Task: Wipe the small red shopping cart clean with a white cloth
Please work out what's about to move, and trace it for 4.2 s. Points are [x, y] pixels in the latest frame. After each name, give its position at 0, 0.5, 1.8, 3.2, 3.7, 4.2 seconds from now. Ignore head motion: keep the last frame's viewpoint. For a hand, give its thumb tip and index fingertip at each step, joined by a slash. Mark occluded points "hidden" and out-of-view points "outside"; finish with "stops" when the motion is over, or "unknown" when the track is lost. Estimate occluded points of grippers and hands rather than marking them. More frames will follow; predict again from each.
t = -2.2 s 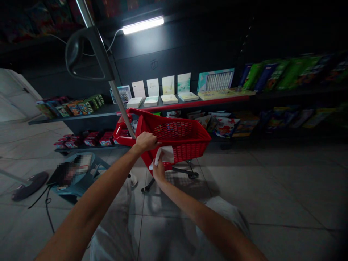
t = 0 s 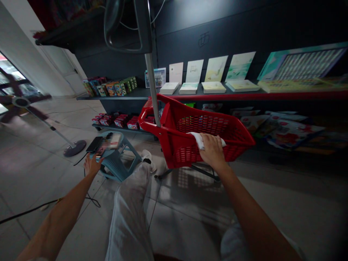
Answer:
white cloth: [201, 141] [201, 140] [211, 141] [228, 140] [239, 151] [186, 154]
left hand: [103, 158]/[99, 154] [103, 158]/[98, 154] [173, 135]/[175, 130] [192, 140]/[189, 135] [197, 138]/[189, 136] [196, 138]/[187, 137]
right hand: [203, 146]/[200, 135] [201, 145]/[200, 135] [214, 150]/[208, 136] [230, 148]/[225, 137] [220, 153]/[218, 153] [175, 156]/[172, 156]

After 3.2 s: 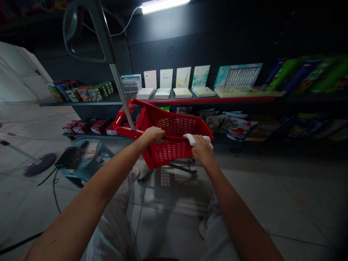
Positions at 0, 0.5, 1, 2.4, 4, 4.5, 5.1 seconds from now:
white cloth: [195, 139] [204, 147] [164, 155] [161, 177] hidden hidden [170, 176]
right hand: [197, 146]/[192, 136] [191, 151]/[190, 151] [154, 159]/[152, 159] [166, 183]/[166, 183] unknown

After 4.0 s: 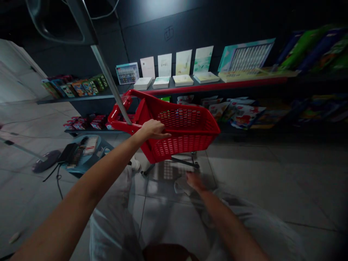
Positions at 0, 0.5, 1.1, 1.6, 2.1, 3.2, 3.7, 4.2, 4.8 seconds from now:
white cloth: hidden hidden [171, 168] [175, 131] [206, 132] [226, 127] [199, 140] [172, 152] [211, 138]
left hand: [170, 136]/[161, 134] [164, 130]/[157, 131] [167, 132]/[159, 132] [161, 134]/[157, 132] [160, 134]/[157, 132] [168, 134]/[165, 132] [173, 135]/[168, 132] [175, 136]/[169, 133] [173, 135]/[161, 136]

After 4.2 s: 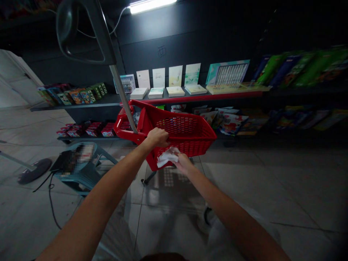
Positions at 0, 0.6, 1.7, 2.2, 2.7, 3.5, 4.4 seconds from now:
small red shopping cart: [170, 135] [170, 138] [174, 141] [169, 141] [158, 139] [153, 140] [152, 140]
white cloth: [167, 157] [201, 144] [189, 159] [165, 164] [161, 165] [158, 164] [157, 165]
left hand: [170, 142]/[164, 139] [168, 142]/[157, 142] [154, 131]/[147, 121] [152, 144]/[151, 137] unknown
right hand: [171, 149]/[170, 150] [207, 146]/[202, 139] [189, 158]/[186, 162] [172, 168]/[166, 168] [172, 165]/[168, 167] [166, 163]/[162, 164] [165, 163]/[162, 164]

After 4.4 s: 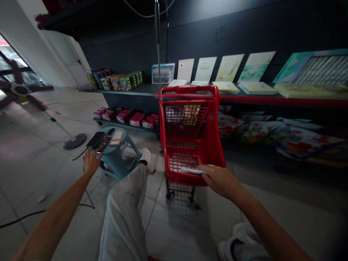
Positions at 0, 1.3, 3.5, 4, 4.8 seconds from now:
white cloth: [191, 170] [191, 171] hidden [186, 164] [190, 167]
left hand: [101, 153]/[99, 149] [104, 152]/[101, 146] [183, 147]/[181, 146] [182, 149]/[179, 148] [179, 147]/[176, 147]

